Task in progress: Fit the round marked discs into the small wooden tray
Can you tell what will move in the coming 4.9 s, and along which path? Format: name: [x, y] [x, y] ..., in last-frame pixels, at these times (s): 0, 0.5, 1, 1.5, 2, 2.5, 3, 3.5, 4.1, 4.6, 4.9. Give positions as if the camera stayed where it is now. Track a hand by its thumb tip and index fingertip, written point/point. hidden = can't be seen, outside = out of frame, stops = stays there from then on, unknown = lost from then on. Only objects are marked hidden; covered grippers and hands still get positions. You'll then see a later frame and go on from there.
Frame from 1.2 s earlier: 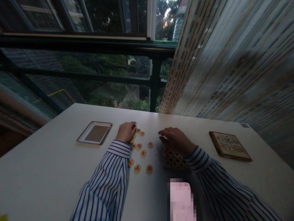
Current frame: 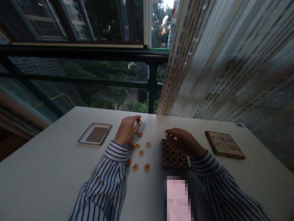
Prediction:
round wooden disc with dark marking: [138, 122] [146, 123] [164, 126] [172, 131] [172, 131] [174, 133] [174, 133] [174, 133] [175, 133] [175, 135] [175, 136]
left hand: [140, 123]/[141, 117] [147, 126]/[148, 120] [166, 130]/[167, 121] [173, 135]/[174, 127] [174, 135]/[173, 128] [173, 132]/[174, 131] [173, 132]/[174, 131] [174, 132]/[174, 132] [174, 132]/[173, 132] [174, 133]/[173, 133] [174, 134]/[174, 135]
right hand: [168, 137]/[165, 133] [173, 135]/[170, 131] [179, 132]/[176, 132] [177, 132]/[175, 132] [177, 133]/[174, 132] [178, 134]/[174, 133] [178, 137]/[174, 132] [177, 138]/[174, 133] [177, 138]/[174, 132] [176, 139]/[173, 134] [176, 140]/[174, 136]

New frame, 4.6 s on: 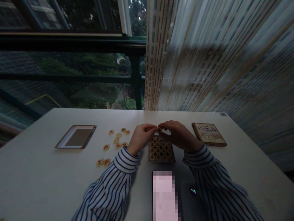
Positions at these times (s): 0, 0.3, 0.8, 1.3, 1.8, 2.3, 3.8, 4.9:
round wooden disc with dark marking: [159, 130] [160, 131] [162, 133] [164, 136] hidden hidden hidden hidden
left hand: [158, 128]/[159, 128] [158, 130]/[160, 130] [152, 131]/[154, 129] [152, 135]/[152, 133] [152, 136]/[153, 135] stops
right hand: [161, 133]/[158, 129] [161, 135]/[159, 131] [163, 137]/[162, 135] [165, 139]/[165, 139] stops

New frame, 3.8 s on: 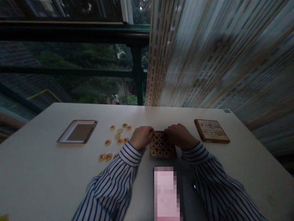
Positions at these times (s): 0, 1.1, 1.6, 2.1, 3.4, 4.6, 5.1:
left hand: [153, 132]/[154, 133] [153, 132]/[154, 133] [153, 133]/[154, 133] [153, 132]/[154, 131] [117, 116]/[118, 114] [110, 119]/[111, 117] [112, 119]/[112, 117]
right hand: [168, 134]/[168, 136] [167, 134]/[167, 136] [168, 134]/[167, 136] [167, 133]/[167, 135] [153, 130]/[153, 130] [123, 125]/[125, 122] [125, 125]/[127, 124]

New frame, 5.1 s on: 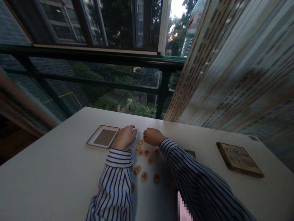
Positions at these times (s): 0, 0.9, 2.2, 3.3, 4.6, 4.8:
round wooden disc with dark marking: [145, 136] [154, 133] [181, 140] [185, 143] stops
left hand: [136, 130]/[135, 127] [146, 125]/[145, 122] [172, 134]/[171, 136] [185, 141]/[185, 141] stops
right hand: [145, 137]/[146, 136] [154, 135]/[153, 132] [181, 143]/[180, 136] [186, 148]/[183, 141] [189, 145]/[185, 140] [189, 145]/[185, 141]

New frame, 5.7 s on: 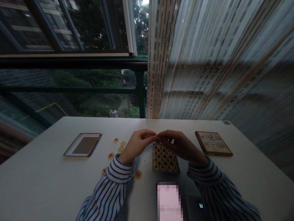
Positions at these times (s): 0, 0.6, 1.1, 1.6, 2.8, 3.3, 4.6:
round wooden disc with dark marking: [158, 139] [158, 139] [156, 137] [157, 138] [158, 137] [159, 140] [165, 143]
left hand: [158, 137]/[157, 135] [158, 137]/[157, 135] [156, 135]/[155, 133] [157, 136]/[156, 133] [159, 139]/[158, 135] [160, 137]/[161, 138] [165, 141]/[165, 142]
right hand: [162, 141]/[156, 139] [161, 141]/[157, 138] [161, 140]/[157, 135] [161, 140]/[157, 136] [161, 142]/[156, 136] [163, 143]/[157, 139] [167, 147]/[164, 143]

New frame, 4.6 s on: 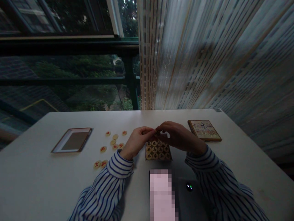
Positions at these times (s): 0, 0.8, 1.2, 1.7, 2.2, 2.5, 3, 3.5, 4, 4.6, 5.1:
round wooden disc with dark marking: [158, 133] [164, 132] [165, 134] [164, 136] hidden hidden hidden hidden hidden [163, 138] [163, 138]
left hand: [157, 131]/[157, 132] [148, 131]/[148, 128] [147, 134]/[146, 130] [148, 135]/[147, 132] [148, 136]/[147, 132] [148, 136]/[147, 133] [148, 137]/[147, 134] [148, 137]/[148, 135] [149, 137]/[148, 135] [147, 136]/[149, 135] [147, 137]/[150, 136]
right hand: [160, 137]/[156, 133] [165, 135]/[164, 133] [167, 137]/[165, 136] [167, 137]/[166, 136] [166, 138]/[166, 137] [167, 138]/[166, 136] [167, 137]/[167, 137] [167, 137]/[167, 137] [166, 136]/[167, 138] [169, 135]/[167, 135] [169, 136]/[167, 137]

